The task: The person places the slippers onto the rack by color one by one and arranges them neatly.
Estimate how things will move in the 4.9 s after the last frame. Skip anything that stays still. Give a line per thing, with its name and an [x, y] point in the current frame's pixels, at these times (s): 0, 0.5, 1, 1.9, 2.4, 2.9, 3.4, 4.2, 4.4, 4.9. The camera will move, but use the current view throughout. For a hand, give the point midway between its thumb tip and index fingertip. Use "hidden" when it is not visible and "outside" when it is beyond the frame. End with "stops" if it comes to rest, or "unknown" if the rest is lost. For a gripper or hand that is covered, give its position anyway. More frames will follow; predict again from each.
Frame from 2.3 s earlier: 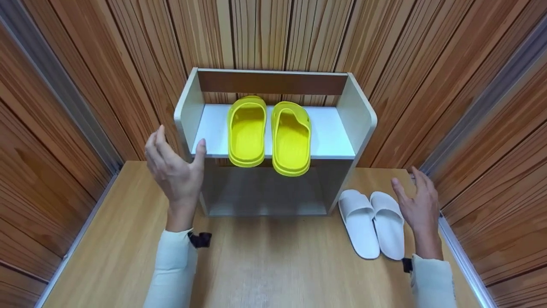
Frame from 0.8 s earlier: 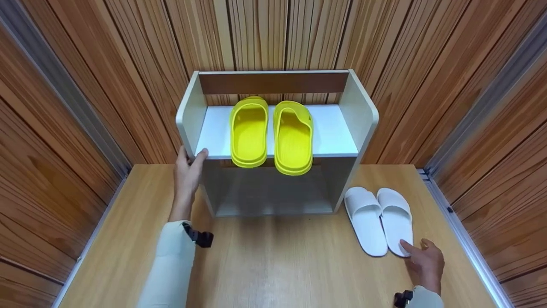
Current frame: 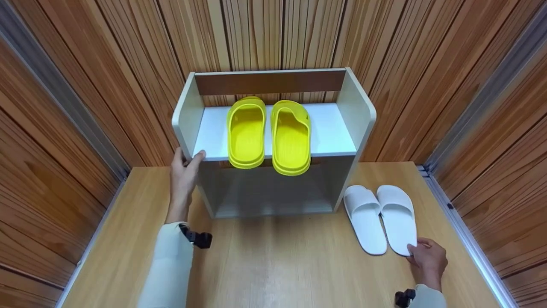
white slide slipper: [397, 219] [398, 219] [400, 217] [401, 202] [400, 203] [392, 205] [370, 204] [341, 202] [335, 201] [321, 198]
right hand: [416, 244] [420, 243] [422, 239] [430, 228] [435, 230] [431, 232] [409, 231] [375, 229] [367, 227] [348, 224]

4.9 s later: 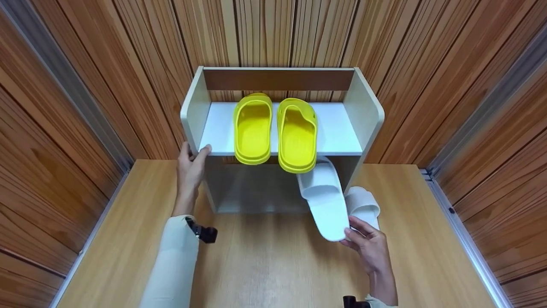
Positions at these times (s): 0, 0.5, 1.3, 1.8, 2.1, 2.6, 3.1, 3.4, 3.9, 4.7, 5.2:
white slide slipper: [324, 197] [313, 194] [300, 192] [297, 192] stops
right hand: [350, 223] [336, 218] [320, 212] [316, 212] [312, 213] [310, 212] [311, 213] [312, 213] [323, 215] [365, 222] [376, 235]

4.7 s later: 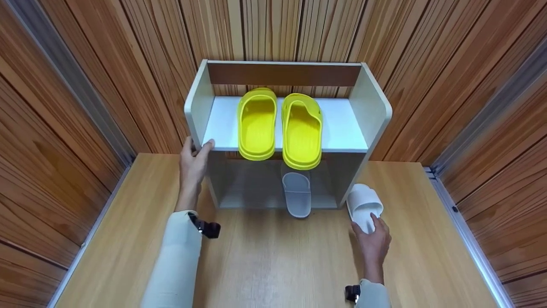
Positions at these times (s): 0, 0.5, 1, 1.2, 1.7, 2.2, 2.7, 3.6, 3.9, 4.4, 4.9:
white slide slipper: [367, 216] [367, 216] [369, 218] [370, 219] [369, 219] [368, 219] [371, 217] [389, 210] [387, 213] [373, 213] [358, 213]
right hand: [368, 220] [378, 232] [377, 235] [379, 234] [384, 234] [385, 233] [392, 233] [414, 232] [414, 235] [400, 236] [382, 238]

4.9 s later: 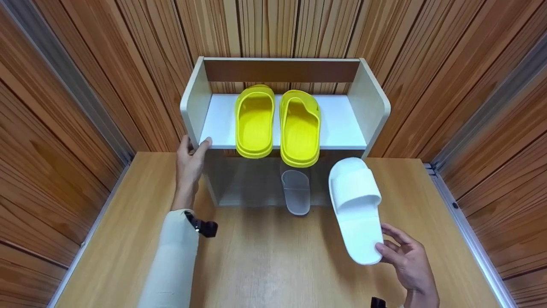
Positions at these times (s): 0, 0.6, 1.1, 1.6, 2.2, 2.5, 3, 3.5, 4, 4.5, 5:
white slide slipper: [356, 210] [330, 201] [310, 192] [291, 188] [274, 183] [270, 183] [265, 182] [264, 186] stops
right hand: [381, 235] [353, 226] [331, 215] [312, 207] [295, 200] [288, 199] [282, 198] [281, 201] stops

